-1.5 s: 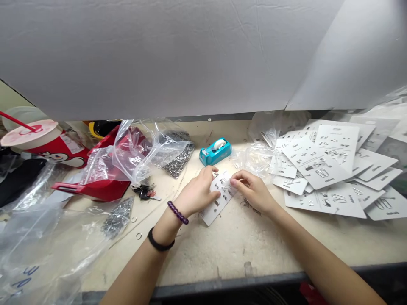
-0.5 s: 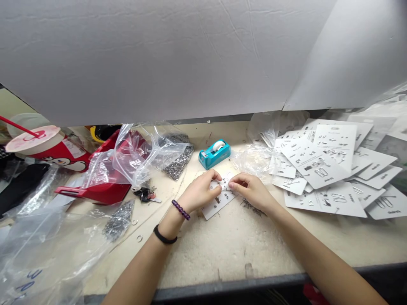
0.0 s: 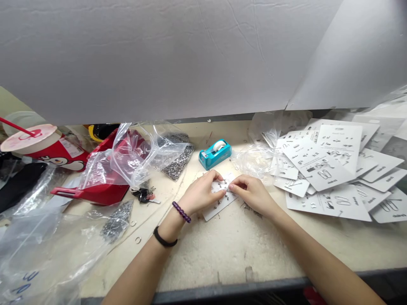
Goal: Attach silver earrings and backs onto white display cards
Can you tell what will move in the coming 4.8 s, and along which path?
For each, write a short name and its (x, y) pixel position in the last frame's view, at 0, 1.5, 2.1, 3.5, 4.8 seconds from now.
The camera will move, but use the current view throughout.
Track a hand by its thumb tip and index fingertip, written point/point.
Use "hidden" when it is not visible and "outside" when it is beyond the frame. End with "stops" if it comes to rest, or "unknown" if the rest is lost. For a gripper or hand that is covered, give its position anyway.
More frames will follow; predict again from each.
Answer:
white display card with silver earrings: (217, 197) (220, 195) (221, 193) (224, 166) (224, 167)
left hand: (224, 191)/(222, 182) (224, 191)/(224, 177) (226, 193)/(226, 175) (218, 170)/(214, 159) (228, 174)/(226, 167)
right hand: (231, 185)/(230, 190) (228, 187)/(234, 180) (228, 189)/(228, 186) (236, 177)/(232, 176) (235, 178)/(233, 178)

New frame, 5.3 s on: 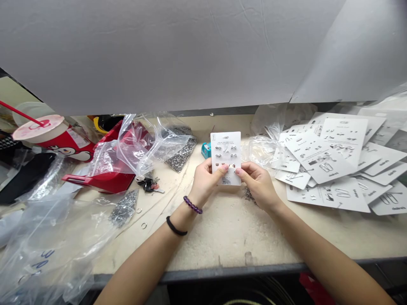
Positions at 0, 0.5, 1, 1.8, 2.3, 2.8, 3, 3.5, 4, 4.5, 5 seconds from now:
white display card with silver earrings: (226, 158) (232, 154) (232, 154) (233, 154) (231, 155) (230, 158) (231, 156) (232, 148) (241, 159) (225, 174) (225, 174)
left hand: (230, 165)/(226, 161) (227, 161)/(228, 164) (228, 162)/(229, 165) (237, 168)/(233, 161) (230, 164)/(230, 164) (232, 165)/(229, 166) (232, 166)/(229, 167) (227, 168)/(228, 161) (242, 186)/(240, 164) (225, 158)/(225, 159) (222, 157)/(223, 158)
right hand: (237, 169)/(235, 171) (239, 168)/(238, 169) (239, 168)/(240, 172) (241, 166)/(241, 169) (238, 168)/(238, 171) (236, 171)/(237, 173) (237, 170)/(238, 173) (247, 165)/(245, 157) (251, 162)/(246, 148) (237, 175)/(230, 164) (236, 175)/(230, 165)

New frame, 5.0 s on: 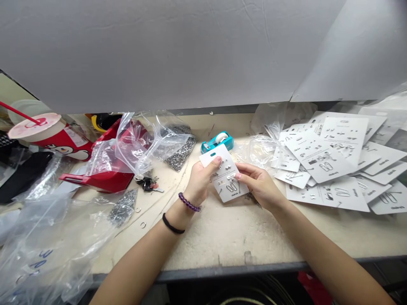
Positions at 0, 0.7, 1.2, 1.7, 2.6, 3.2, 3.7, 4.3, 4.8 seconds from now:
white display card with silver earrings: (225, 173) (226, 165) (234, 160) (235, 158) (226, 157) (227, 158) (224, 158) (225, 159) (230, 163)
left hand: (222, 156)/(223, 157) (220, 157)/(222, 153) (218, 156)/(221, 144) (232, 175)/(231, 165) (224, 176)/(223, 167) (222, 174)/(224, 164) (223, 178)/(222, 161) (228, 183)/(224, 166) (229, 184)/(224, 174)
right hand: (236, 174)/(230, 164) (229, 181)/(227, 174) (231, 179)/(229, 170) (238, 171)/(231, 167) (231, 175)/(233, 163) (235, 174)/(235, 161) (235, 181)/(232, 163) (231, 180)/(233, 163) (230, 179)/(234, 170)

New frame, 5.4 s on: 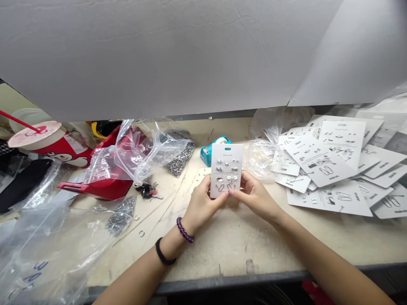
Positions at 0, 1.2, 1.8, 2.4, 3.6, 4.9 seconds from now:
white display card with silver earrings: (226, 170) (225, 162) (222, 166) (225, 167) (230, 175) (225, 169)
left hand: (230, 191)/(223, 179) (222, 185)/(230, 179) (218, 181)/(224, 174) (228, 187)/(225, 175) (233, 192)/(230, 181) (228, 188)/(225, 178)
right hand: (229, 189)/(227, 178) (226, 187)/(236, 165) (236, 180)/(230, 171) (229, 188)/(229, 177) (232, 194)/(225, 182) (229, 189)/(229, 184)

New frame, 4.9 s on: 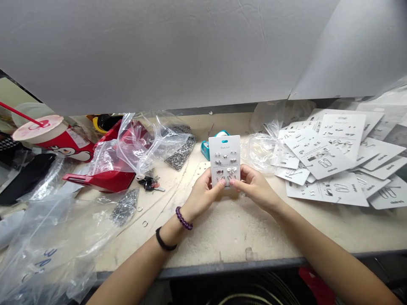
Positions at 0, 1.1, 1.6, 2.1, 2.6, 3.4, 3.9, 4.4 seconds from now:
white display card with silver earrings: (225, 162) (226, 166) (227, 166) (228, 166) (233, 168) (228, 164) stops
right hand: (229, 181)/(230, 176) (229, 182)/(224, 172) (232, 176)/(225, 174) (233, 176)/(226, 172) (230, 177)/(231, 168) (240, 168)/(232, 171) (239, 168)/(232, 172) (242, 172)/(231, 172)

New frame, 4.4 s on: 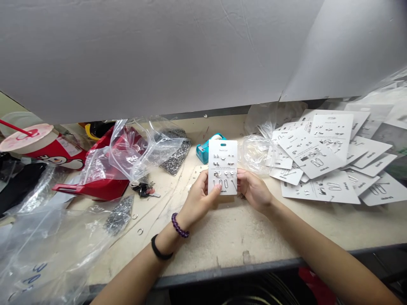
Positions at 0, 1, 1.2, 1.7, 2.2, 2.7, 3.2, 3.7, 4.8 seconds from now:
right hand: (236, 175)/(226, 176) (232, 174)/(222, 171) (230, 172)/(222, 171) (231, 174)/(224, 172) (232, 173)/(225, 173) (231, 174)/(224, 171) (234, 173)/(227, 172) (230, 178)/(225, 169) (241, 171)/(237, 165)

